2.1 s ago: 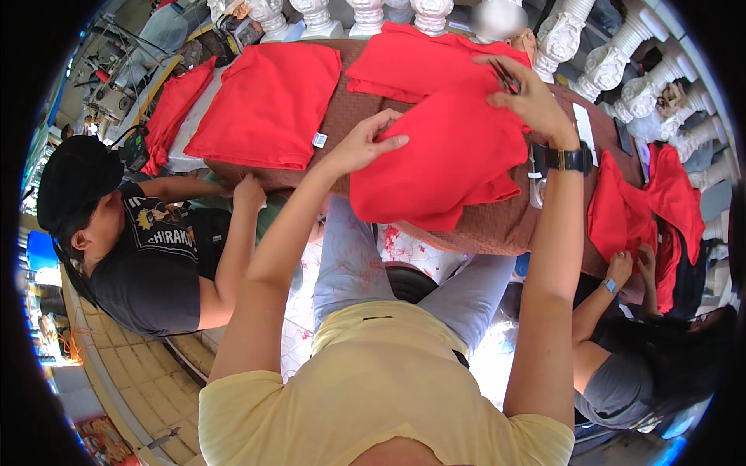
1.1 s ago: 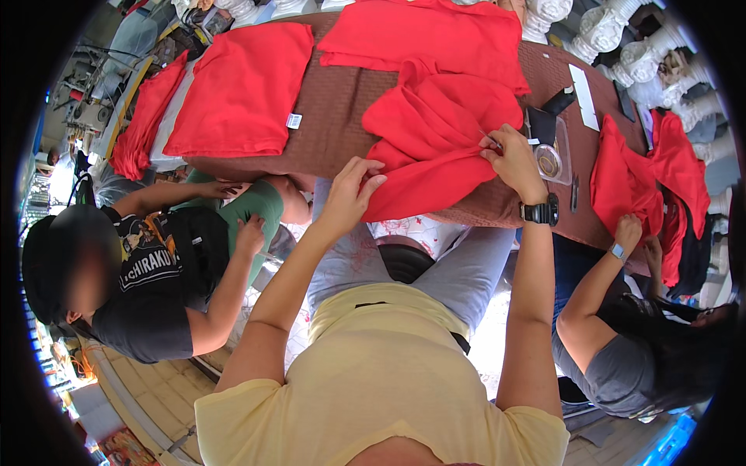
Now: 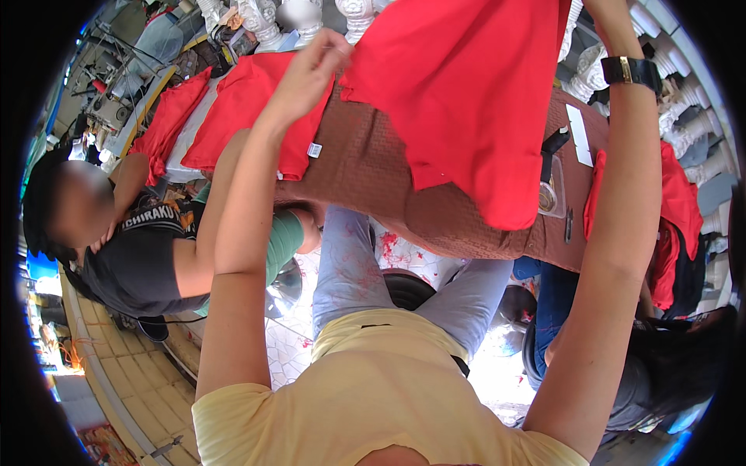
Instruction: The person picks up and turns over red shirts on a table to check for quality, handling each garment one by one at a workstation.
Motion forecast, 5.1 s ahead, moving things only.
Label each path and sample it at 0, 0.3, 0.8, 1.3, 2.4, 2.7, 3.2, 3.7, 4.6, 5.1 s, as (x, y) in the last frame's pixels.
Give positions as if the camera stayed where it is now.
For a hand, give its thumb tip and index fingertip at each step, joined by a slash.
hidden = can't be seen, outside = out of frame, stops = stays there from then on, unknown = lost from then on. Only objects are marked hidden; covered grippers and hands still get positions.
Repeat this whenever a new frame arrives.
red shirt: (472, 99) (491, 125) (478, 106) (451, 139) (452, 161) (446, 157) stops
small black thread snips: (571, 16) (580, 11) (593, 4) (522, 58) (410, 185) (391, 188) (382, 186) (401, 182) (392, 184) (408, 175)
left hand: (348, 54)/(351, 55) (393, 91)/(386, 96) (384, 72)/(370, 56) (384, 189)/(355, 140) (364, 183)/(362, 182) (363, 186)/(359, 185) (367, 185)/(365, 184) (380, 182)/(376, 178) (372, 183)/(373, 182) (368, 153)/(371, 152)
right hand: outside outside outside (506, 62)/(513, 52) (400, 189)/(409, 174) (387, 191)/(393, 186) (381, 188)/(386, 186) (396, 181)/(401, 178) (391, 185)/(398, 181) (400, 175)/(406, 155)

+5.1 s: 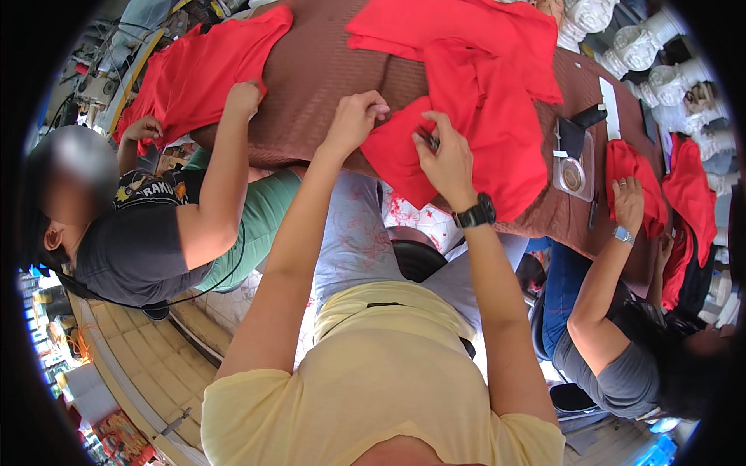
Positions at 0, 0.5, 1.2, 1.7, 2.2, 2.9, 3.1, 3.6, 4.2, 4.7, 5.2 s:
small black thread snips: (429, 139) (445, 150) (436, 156) (407, 155) (431, 166) (433, 170) (430, 165) (394, 159) (404, 170) (407, 171) (446, 173)
left hand: (382, 109)/(384, 108) (368, 201)/(367, 199) (383, 155)/(380, 158) (374, 152)/(373, 155) (369, 157)/(362, 151) (351, 151)/(348, 139) (363, 130)/(359, 126) (365, 137)/(372, 142) (387, 154)/(389, 159) (388, 159)/(391, 164) (373, 186)/(373, 182)
right hand: (419, 139)/(428, 115) (430, 152)/(435, 141) (422, 160)/(432, 142) (406, 158)/(412, 152) (415, 171)/(428, 150) (411, 175)/(427, 153) (411, 169)/(425, 147) (393, 147)/(379, 159) (408, 157)/(402, 185) (407, 152)/(407, 183) (435, 150)/(433, 177)

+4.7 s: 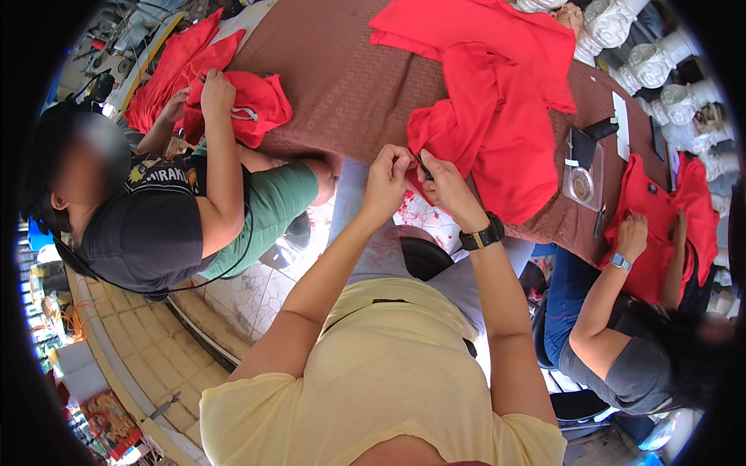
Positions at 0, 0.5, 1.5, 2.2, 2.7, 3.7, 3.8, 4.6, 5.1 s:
red shirt: (492, 128) (491, 125) (491, 125) (485, 127) (491, 119) (481, 144) (485, 132) stops
small black thread snips: (423, 168) (461, 172) (439, 190) (420, 190) (511, 149) (535, 156) (477, 150) (454, 159) (471, 160)
left hand: (405, 154)/(407, 159) (388, 180)/(388, 176) (399, 179)/(388, 176) (372, 206)/(372, 195) (403, 112)/(407, 103) (406, 117)/(406, 103) (433, 149)/(432, 137) (432, 153)/(432, 154) (428, 162)/(426, 160)
right hand: (425, 149)/(423, 180) (452, 148)/(449, 175) (423, 200)/(438, 178) (411, 200)/(423, 177) (495, 126)/(497, 133) (514, 152)/(527, 151) (467, 149)/(478, 144) (454, 162)/(460, 161) (460, 155)/(467, 154)

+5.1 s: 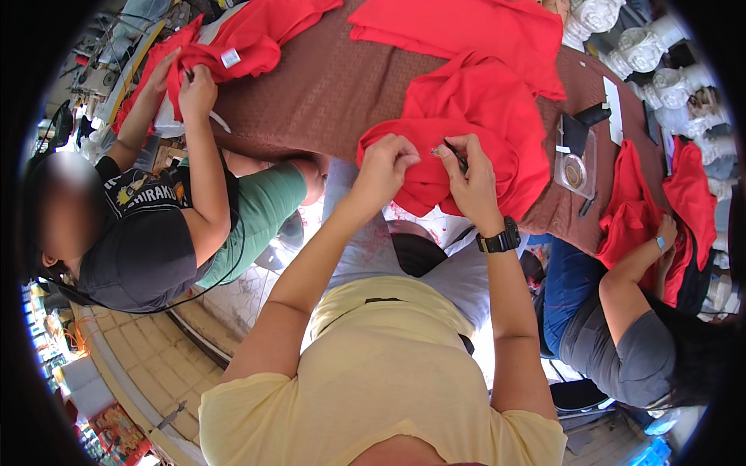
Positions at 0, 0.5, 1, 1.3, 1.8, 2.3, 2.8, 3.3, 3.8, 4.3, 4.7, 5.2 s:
red shirt: (464, 123) (463, 126) (464, 127) (463, 127) (463, 128) (465, 127) (467, 128) (465, 127) (452, 133) (403, 143) (373, 131) (460, 52)
small black thread snips: (456, 154) (464, 158) (468, 159) (466, 159) (467, 160) (466, 159) (436, 159) (430, 161) (480, 134) (442, 68) (397, 37) hidden
left hand: (412, 158)/(410, 156) (415, 160)/(411, 160) (415, 158)/(412, 157) (428, 163)/(420, 161) (418, 158)/(414, 158) (412, 149)/(407, 150) (409, 156)/(409, 159) (411, 158)/(415, 162) (392, 125)/(382, 108) (317, 98)/(306, 85) (203, 108)/(224, 84) (243, 56)/(284, 16)
right hand: (444, 150)/(451, 147) (453, 152)/(454, 148) (456, 152)/(454, 149) (454, 151)/(452, 150) (454, 152)/(452, 151) (455, 152)/(452, 152) (436, 165)/(443, 163) (429, 166)/(439, 162) (471, 140)/(481, 131) (425, 80)/(407, 68) (402, 69)/(392, 51) unknown

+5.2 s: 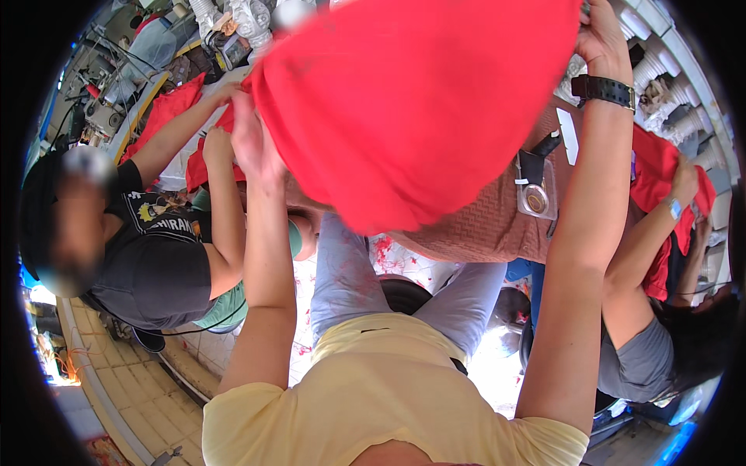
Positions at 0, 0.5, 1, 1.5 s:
red shirt: (414, 111) (412, 129) (394, 162) (384, 96)
small black thread snips: (583, 16) (590, 47) (594, 75) (596, 99)
left hand: (255, 119)/(285, 90) (268, 124)/(298, 122) (304, 169)/(305, 176) (203, 72)/(219, 73)
right hand: outside (524, 56)/(527, 67) (484, 167)/(492, 165) (574, 81)/(568, 86)

